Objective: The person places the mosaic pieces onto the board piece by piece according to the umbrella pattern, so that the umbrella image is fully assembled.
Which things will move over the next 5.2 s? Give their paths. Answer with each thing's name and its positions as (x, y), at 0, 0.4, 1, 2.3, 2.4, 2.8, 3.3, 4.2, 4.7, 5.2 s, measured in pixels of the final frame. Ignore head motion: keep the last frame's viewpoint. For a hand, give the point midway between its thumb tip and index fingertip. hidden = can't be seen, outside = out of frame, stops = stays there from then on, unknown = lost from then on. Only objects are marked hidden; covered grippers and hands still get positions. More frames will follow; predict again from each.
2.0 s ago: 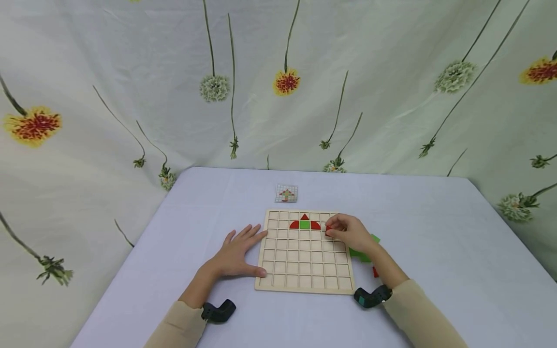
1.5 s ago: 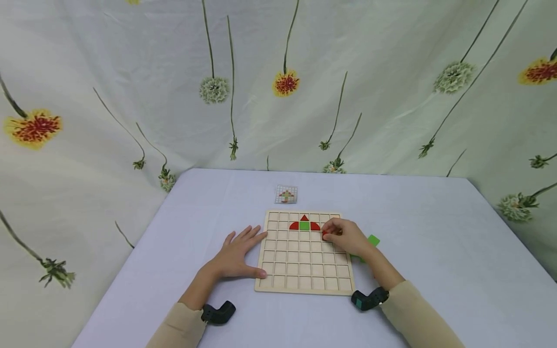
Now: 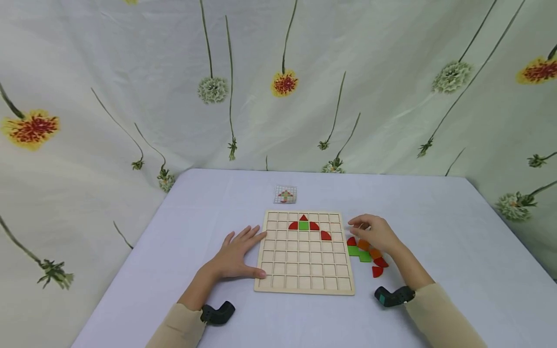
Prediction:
green square tile: (373, 240) (373, 240) (373, 240) (371, 240) (371, 239) (368, 236) (350, 232) (320, 232) (314, 235) (313, 235)
right hand: (338, 227) (354, 229) (361, 235) (362, 237) (362, 235) (358, 231) (340, 226) (308, 227) (301, 230) (302, 234)

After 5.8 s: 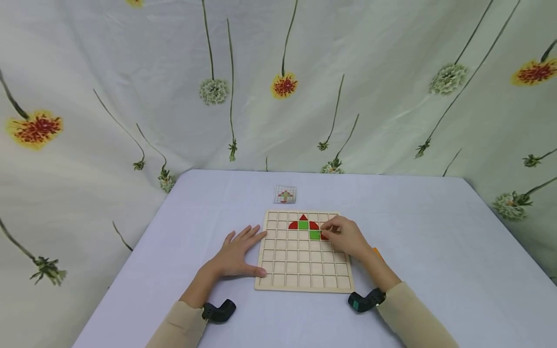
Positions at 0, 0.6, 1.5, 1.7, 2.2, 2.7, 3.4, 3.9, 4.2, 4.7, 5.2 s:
orange square tile: (377, 251) (377, 251) (377, 251) (377, 251) (377, 251) (375, 253) (378, 252) (378, 246) (374, 237) (352, 232) (327, 231)
right hand: (310, 230) (330, 232) (357, 238) (360, 244) (360, 248) (361, 251) (361, 251) (364, 245) (358, 239) (337, 234) (314, 232)

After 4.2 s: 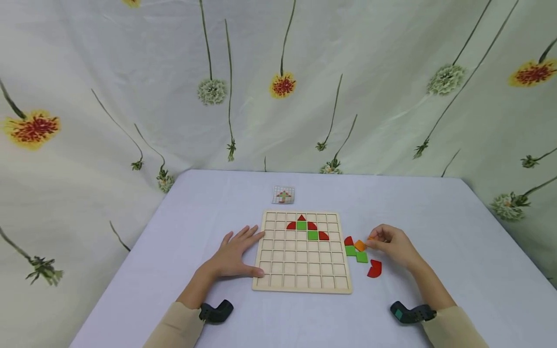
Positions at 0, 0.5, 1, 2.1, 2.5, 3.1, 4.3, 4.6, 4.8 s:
orange square tile: (372, 238) (349, 233) (324, 231) (300, 232) stops
right hand: (356, 240) (335, 234) (312, 232) (287, 234) (287, 233) (293, 229) (334, 232) (344, 236) (346, 241)

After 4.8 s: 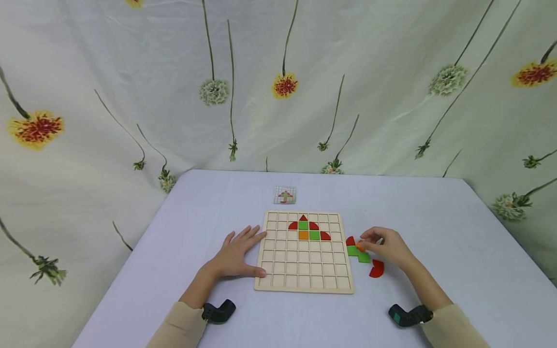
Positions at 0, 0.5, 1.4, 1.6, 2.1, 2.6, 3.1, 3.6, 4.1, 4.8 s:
green square tile: (364, 257) (363, 256) (364, 254) (365, 254) (359, 250) (339, 246) (319, 238) (305, 235) (294, 233) (291, 234)
right hand: (348, 241) (353, 255) (354, 254) (355, 252) (351, 248) (330, 243) (310, 236) (295, 235) (285, 231) (282, 232)

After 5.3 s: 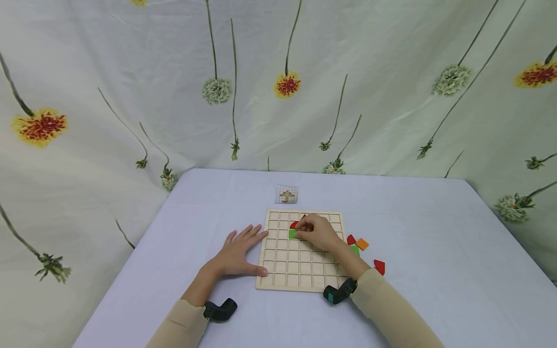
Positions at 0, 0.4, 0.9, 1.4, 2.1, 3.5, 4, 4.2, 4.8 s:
red quarter-circle tile: (379, 265) (379, 265) (379, 265) (379, 265) (379, 265) (382, 266) (385, 266) (386, 260) (362, 242)
right hand: (284, 232) (292, 229) (310, 232) (331, 233) (357, 240) (367, 265) (373, 265) (373, 260) (346, 243)

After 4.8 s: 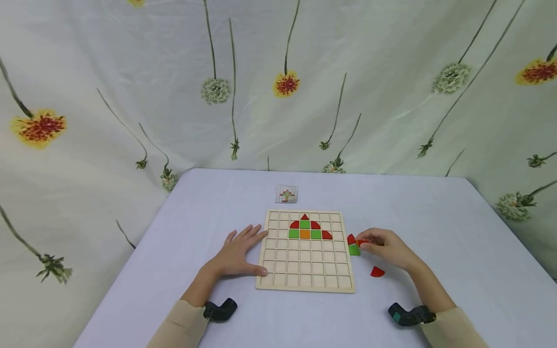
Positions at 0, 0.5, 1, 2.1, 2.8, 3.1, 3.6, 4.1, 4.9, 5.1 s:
red quarter-circle tile: (362, 242) (335, 233) (313, 230) (283, 233) stops
right hand: (346, 242) (319, 233) (299, 230) (273, 227) (274, 230) (275, 232) (281, 229) (300, 227) (333, 225) (338, 230)

